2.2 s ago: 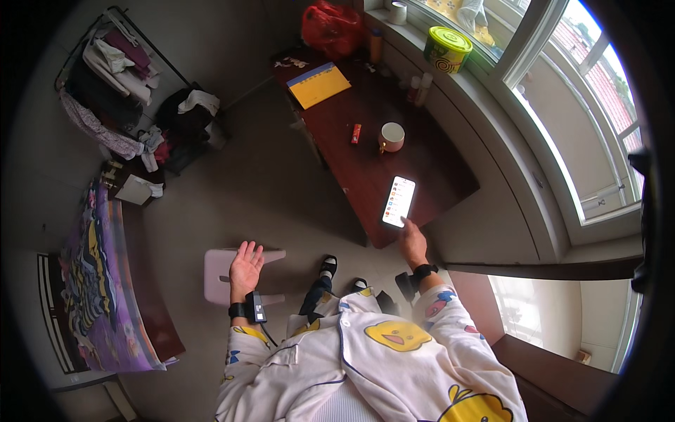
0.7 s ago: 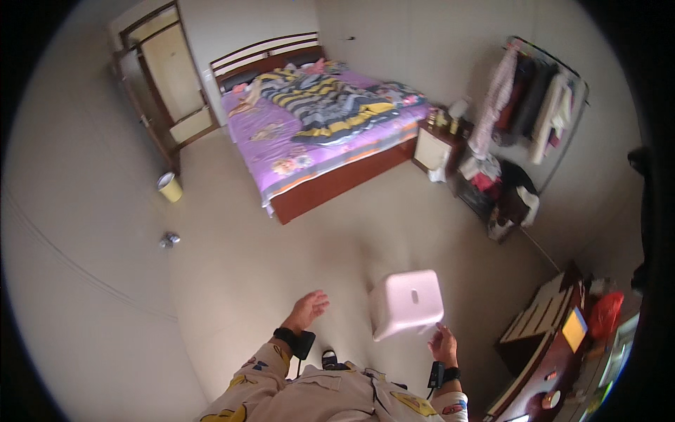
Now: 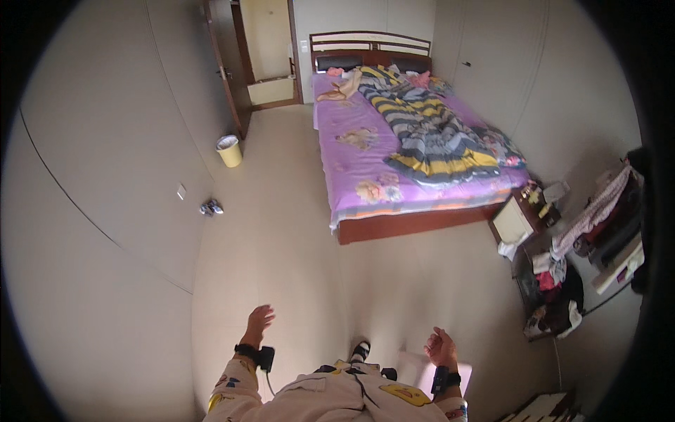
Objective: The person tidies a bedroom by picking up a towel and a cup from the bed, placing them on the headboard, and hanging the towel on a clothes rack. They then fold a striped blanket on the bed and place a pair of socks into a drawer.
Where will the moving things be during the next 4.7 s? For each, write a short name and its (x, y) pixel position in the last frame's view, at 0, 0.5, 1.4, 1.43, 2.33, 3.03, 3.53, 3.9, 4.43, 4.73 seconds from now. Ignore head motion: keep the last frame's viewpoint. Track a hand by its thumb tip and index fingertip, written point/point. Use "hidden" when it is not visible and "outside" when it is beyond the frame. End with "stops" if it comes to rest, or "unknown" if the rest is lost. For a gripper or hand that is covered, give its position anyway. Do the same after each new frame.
beige sock: (360, 135) (360, 135) (360, 135) (360, 135) (359, 144) (334, 119) (345, 125) (350, 124) (353, 137) (350, 139)
left hand: (264, 308)/(268, 306) (222, 280)/(225, 280) (266, 144)/(270, 149) (267, 141)/(270, 146) (288, 132)/(288, 137) (328, 138)/(332, 140) (338, 140)/(339, 147) (337, 135)/(340, 135) (338, 149)/(338, 148) (334, 149)/(333, 148)
right hand: (441, 329)/(435, 329) (381, 227)/(377, 228) (351, 140)/(348, 143) (350, 138)/(348, 141) (356, 153)/(360, 161) (337, 128)/(338, 127) (338, 135)/(336, 134) (351, 142)/(353, 140) (359, 150)/(362, 150) (356, 152)/(360, 151)

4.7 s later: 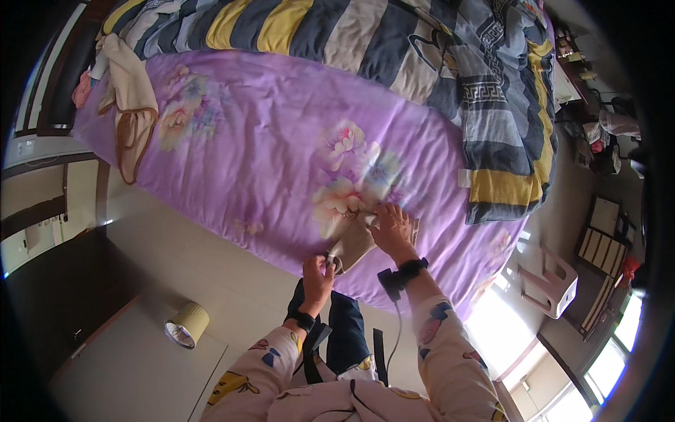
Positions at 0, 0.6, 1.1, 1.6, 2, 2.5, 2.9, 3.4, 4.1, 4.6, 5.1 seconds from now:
beige sock: (355, 239) (304, 334) outside (165, 391) (72, 323) (44, 302) (46, 265) (48, 220) hidden hidden hidden
beige sock: (358, 237) (313, 319) (290, 382) (197, 351) (91, 305) (59, 286) (56, 258) (60, 213) hidden hidden hidden
left hand: (333, 264)/(325, 259) (280, 298)/(269, 292) (282, 374)/(274, 360) (186, 330)/(190, 287) (83, 268)/(70, 266) (84, 282)/(68, 263) (60, 253)/(64, 238) (66, 219)/(71, 209) (65, 173)/(71, 170) (85, 116)/(87, 115) (84, 94)/(85, 96)
right hand: (373, 225)/(376, 213) (354, 306)/(354, 291) (293, 327)/(276, 297) (206, 338)/(184, 299) (107, 304)/(109, 277) (72, 298)/(71, 272) (68, 255)/(61, 224) (67, 219)/(72, 197) (125, 126)/(122, 106) (124, 136)/(134, 115) (76, 116)/(81, 111)

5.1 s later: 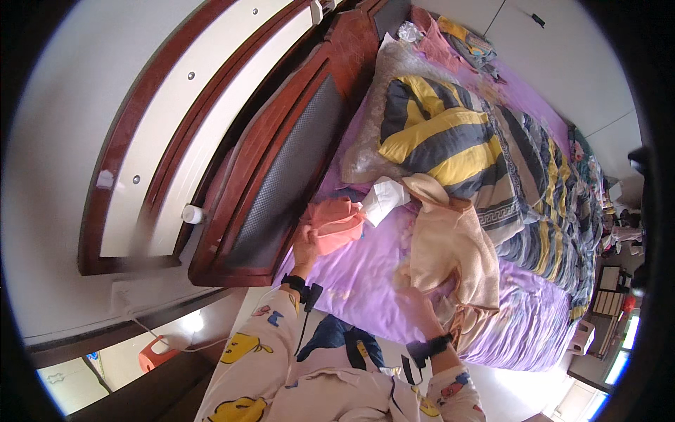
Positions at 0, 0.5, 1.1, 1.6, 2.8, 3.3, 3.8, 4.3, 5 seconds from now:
salmon pink cloth: (333, 224) (368, 298) (393, 336) (406, 361) (337, 318) (345, 229) (320, 138) (272, 213) hidden
padded wooden headboard panel: (285, 169) (285, 169) (285, 169) (285, 169) (285, 169) (291, 178) (324, 220) (329, 214) (293, 177)
left hand: (315, 229)/(312, 231) (361, 269)/(360, 269) (385, 320)/(383, 303) (391, 339)/(392, 329) (307, 275)/(305, 272) (227, 253)/(211, 244) (282, 296)/(275, 286) (290, 300)/(285, 290) (225, 264)/(212, 247)
right hand: (397, 301)/(398, 292) (371, 282)/(372, 269) (397, 316)/(398, 310) (412, 328)/(416, 324) (344, 318)/(326, 280) (357, 234)/(356, 218) (327, 130)/(333, 130) (271, 186)/(281, 175) (406, 215)/(405, 220)

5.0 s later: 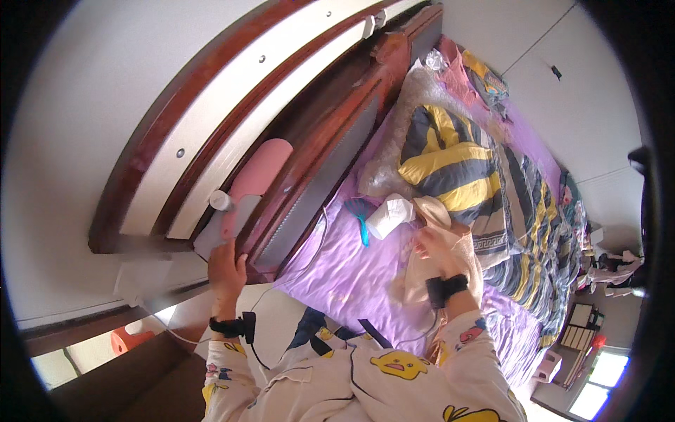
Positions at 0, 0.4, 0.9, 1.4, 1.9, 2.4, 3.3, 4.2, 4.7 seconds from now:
teal claw-shaped massager: (363, 225) (361, 226) (354, 215) (328, 102) stops
white toilet paper roll: (389, 215) (389, 215) (389, 215) (392, 213) (394, 210) (387, 220) (412, 251) (368, 265) (390, 251)
left hand: (244, 256)/(233, 237) (228, 248)/(215, 232) (233, 250)/(219, 233) (237, 246)/(222, 232) (225, 246)/(210, 232) (250, 248)/(227, 228) (364, 255)/(392, 247) (405, 270)/(414, 255) (410, 282)/(407, 256)
right hand: (417, 232)/(414, 237) (357, 242)/(366, 235) (351, 237)/(351, 240) (347, 109)/(340, 116) (373, 212)/(399, 214) (380, 223)/(386, 217) (487, 271)/(471, 255) (453, 325)/(426, 277) (429, 278)/(446, 246)

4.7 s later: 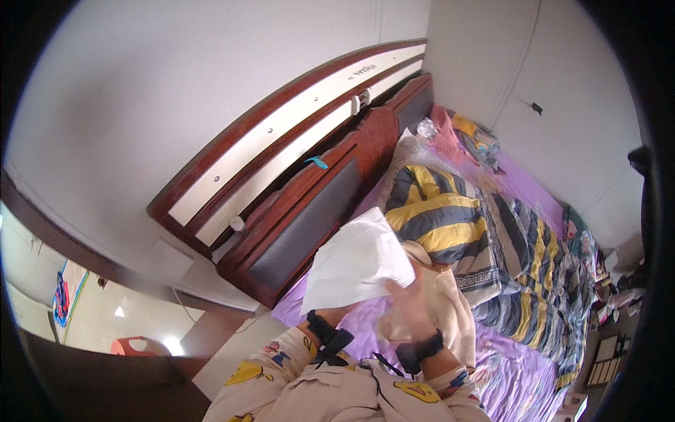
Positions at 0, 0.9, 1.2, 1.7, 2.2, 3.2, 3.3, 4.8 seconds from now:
white toilet paper roll: (353, 264) (360, 253) (365, 228) (338, 194) (344, 156) (333, 126) stops
beige fleece garment with brown trim: (443, 306) (443, 306) (443, 306) (443, 306) (443, 306) (443, 306) (443, 306) (403, 348)
left hand: (375, 294)/(372, 272) (341, 259)/(363, 237) (373, 249)/(352, 212) (342, 223)/(322, 194) (315, 203)/(306, 178) (283, 210)/(275, 193) (283, 209)/(274, 193) (383, 341)/(388, 325)
right hand: (383, 282)/(403, 261) (389, 264)/(365, 261) (359, 246)/(381, 215) (324, 209)/(346, 191) (339, 167)/(355, 149) (335, 166)/(364, 149) (341, 176)/(370, 159) (426, 348)/(438, 343)

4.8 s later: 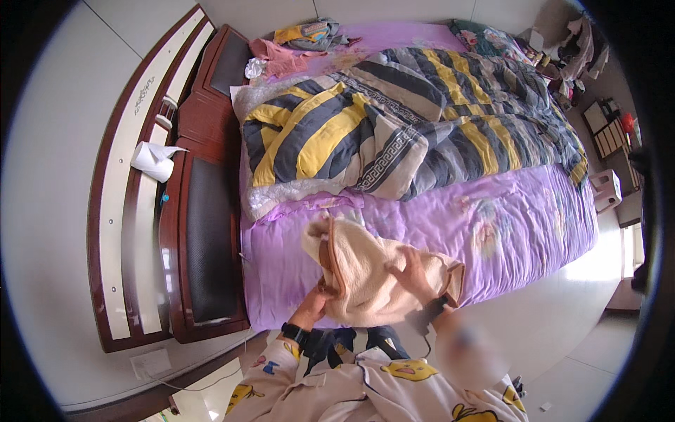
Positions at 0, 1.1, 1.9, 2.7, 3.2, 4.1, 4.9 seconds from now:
beige fleece garment with brown trim: (374, 274) (498, 356) hidden hidden (631, 297) (642, 246) (640, 189)
left hand: (336, 293)/(334, 271) (466, 378)/(498, 337) (555, 406)/(569, 396) (611, 326)/(609, 329) unknown
right hand: (386, 266)/(397, 250) (531, 349)/(539, 338) unknown

